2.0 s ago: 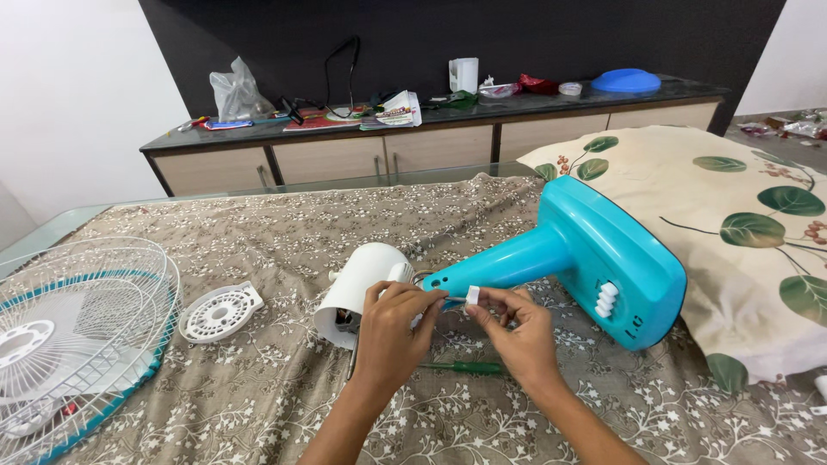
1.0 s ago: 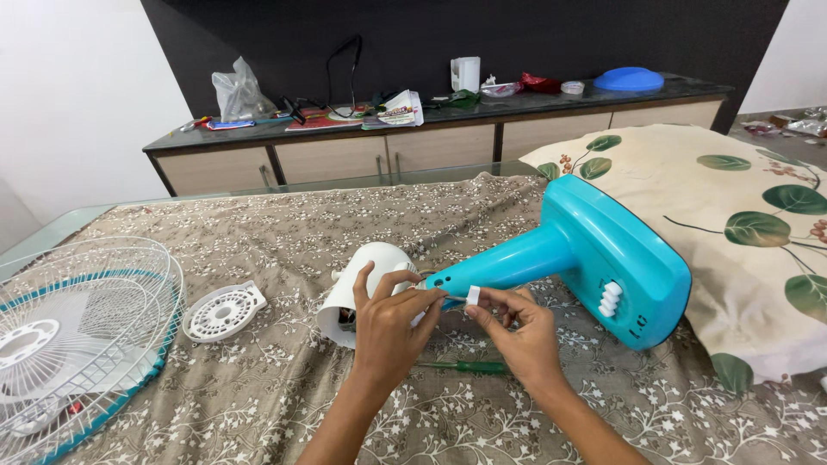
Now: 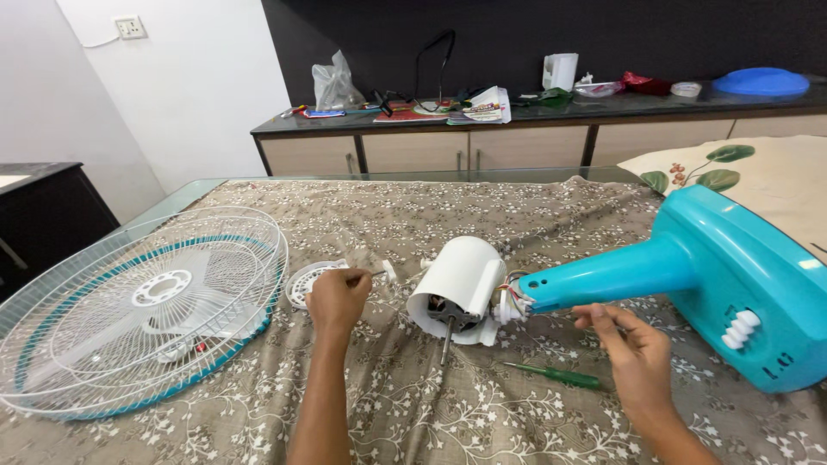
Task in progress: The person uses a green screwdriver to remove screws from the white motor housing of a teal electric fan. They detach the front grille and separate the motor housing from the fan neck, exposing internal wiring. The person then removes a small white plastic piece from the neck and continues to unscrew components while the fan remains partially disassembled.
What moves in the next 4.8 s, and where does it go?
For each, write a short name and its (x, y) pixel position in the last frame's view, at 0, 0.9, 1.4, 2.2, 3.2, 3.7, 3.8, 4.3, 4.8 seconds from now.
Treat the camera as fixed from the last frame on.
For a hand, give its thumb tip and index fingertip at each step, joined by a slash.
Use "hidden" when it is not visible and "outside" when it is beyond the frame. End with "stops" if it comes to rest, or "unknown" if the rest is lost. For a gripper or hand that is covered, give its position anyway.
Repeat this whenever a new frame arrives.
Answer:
green screwdriver: (558, 375) (558, 375) (558, 375) (558, 375) (564, 244) (549, 243) stops
left hand: (364, 277)/(362, 274) (304, 297)/(303, 291) (407, 245)/(407, 240) (510, 305)/(536, 319) (501, 305)/(533, 296) (514, 303)/(538, 296) (520, 310)/(538, 300) (529, 326)/(540, 298) (530, 328)/(542, 297)
right hand: (597, 312)/(581, 310) (596, 313)/(578, 313) (595, 313)/(579, 315) (567, 345)/(579, 354) (561, 241)/(573, 232) (544, 235)/(555, 226) stops

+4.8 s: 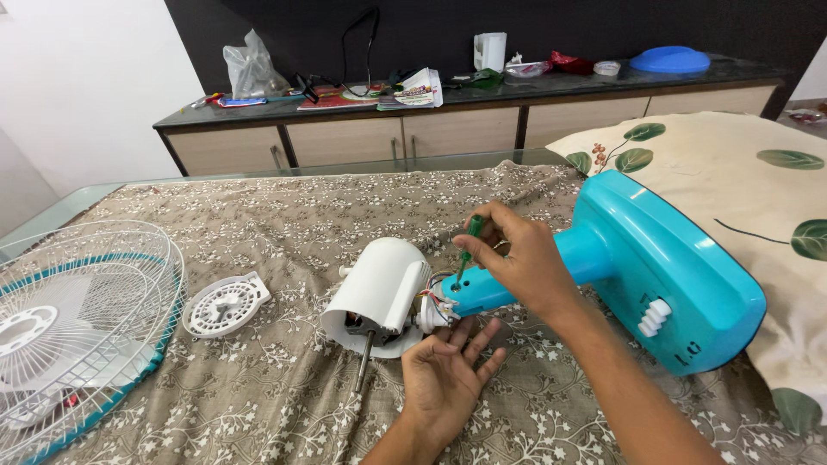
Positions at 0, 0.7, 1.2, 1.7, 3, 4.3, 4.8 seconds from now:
green screwdriver: (469, 245) (464, 247) (457, 249) (456, 252) (459, 250) (457, 251) (454, 255)
right hand: (456, 243)/(469, 233) (448, 249)/(455, 227) (438, 256)/(447, 226) (444, 259)/(444, 229) (454, 246)/(454, 219) (450, 243)/(448, 223) (445, 249)/(451, 223)

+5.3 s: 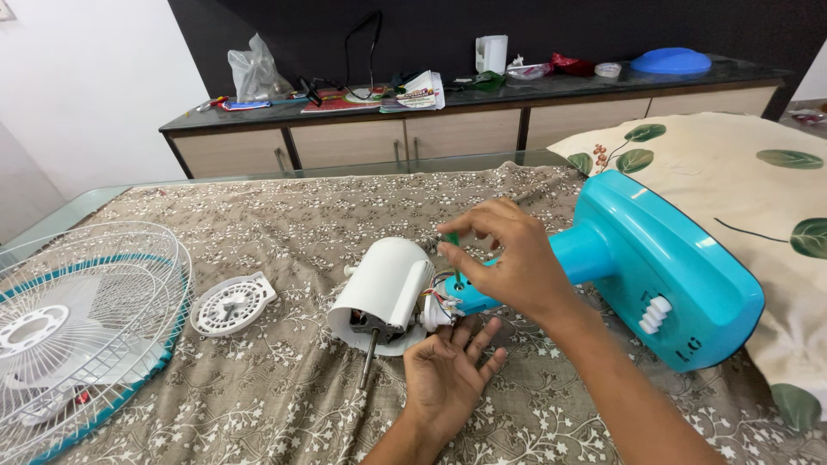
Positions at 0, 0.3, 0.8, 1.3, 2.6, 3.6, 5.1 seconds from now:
right hand: (444, 252)/(446, 234) (440, 251)/(451, 227) (461, 246)/(446, 224) (442, 250)/(460, 233) (445, 261)/(450, 235) (434, 259)/(445, 231) (438, 255)/(458, 236)

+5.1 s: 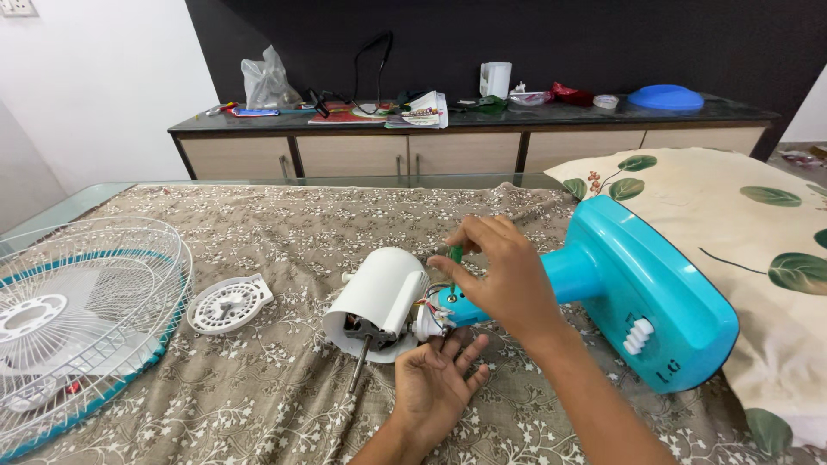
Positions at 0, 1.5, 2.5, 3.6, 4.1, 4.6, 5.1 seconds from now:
left hand: (441, 356)/(454, 327) (438, 354)/(455, 323) (438, 355)/(457, 321) (441, 355)/(456, 322) (441, 354)/(458, 321) (441, 355)/(458, 322) (474, 351)/(477, 340)
right hand: (434, 266)/(454, 248) (433, 269)/(453, 248) (449, 268)/(447, 250) (441, 269)/(446, 250) (447, 266)/(448, 247) (452, 265)/(448, 245) (453, 260)/(460, 245)

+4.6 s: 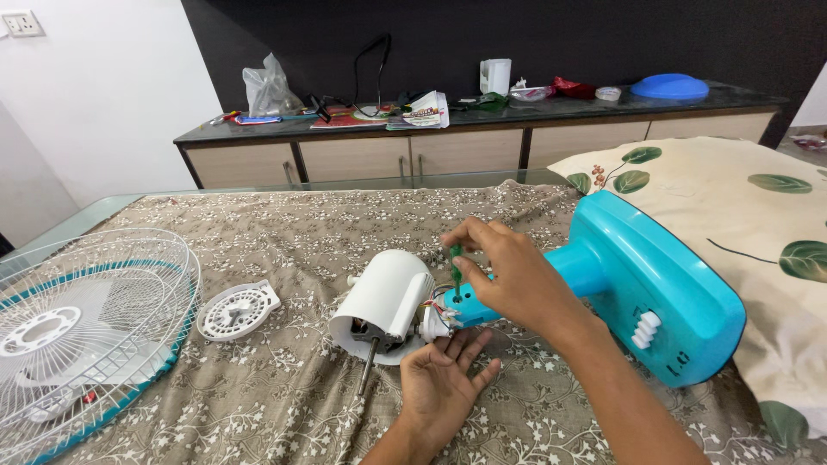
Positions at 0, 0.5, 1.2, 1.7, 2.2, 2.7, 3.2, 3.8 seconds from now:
left hand: (447, 354)/(463, 321) (480, 349)/(483, 338) (478, 340)/(462, 323) (370, 276)/(353, 270) (304, 305)/(297, 299) (293, 326)/(288, 315) (372, 286)/(372, 284) (480, 356)/(486, 350)
right hand: (454, 264)/(450, 244) (455, 260)/(461, 244) (463, 263)/(450, 244) (443, 264)/(451, 249) (445, 268)/(440, 247) (445, 268)/(439, 248) (435, 275)/(439, 252) (458, 277)/(444, 248)

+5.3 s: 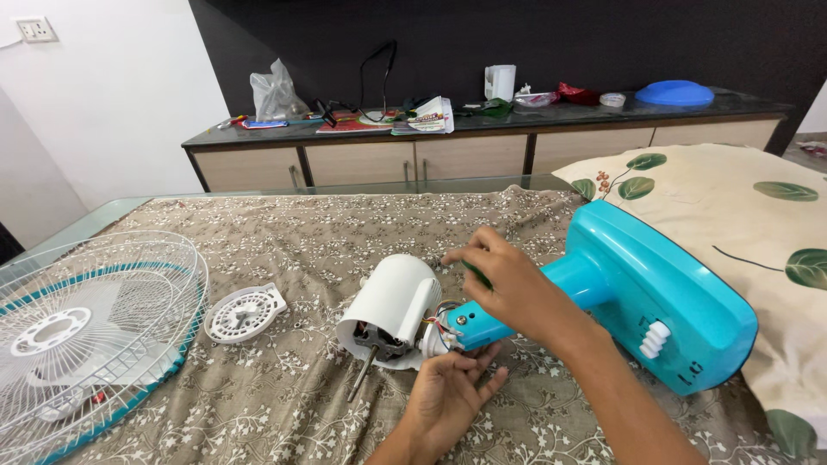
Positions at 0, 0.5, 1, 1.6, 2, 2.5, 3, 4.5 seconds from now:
green screwdriver: (477, 274) (480, 304) (472, 308) (480, 295) (480, 282) (454, 296) (457, 301) hidden
long metal screw: (461, 320) (460, 320) (458, 321) (457, 318) (452, 300) (419, 311) (420, 313) (401, 390)
left hand: (470, 362)/(478, 337) (471, 351)/(478, 335) (472, 351)/(480, 336) (500, 366)/(509, 362) (467, 337)/(465, 338) (320, 296)/(320, 294) (299, 334)/(296, 331) (318, 289)/(319, 289)
right hand: (465, 281)/(448, 266) (471, 326)/(460, 312) (468, 326)/(461, 316) (461, 315)/(460, 302) (457, 295)/(460, 285) (429, 296)/(448, 299) (428, 303)/(448, 308) (401, 382)/(408, 372)

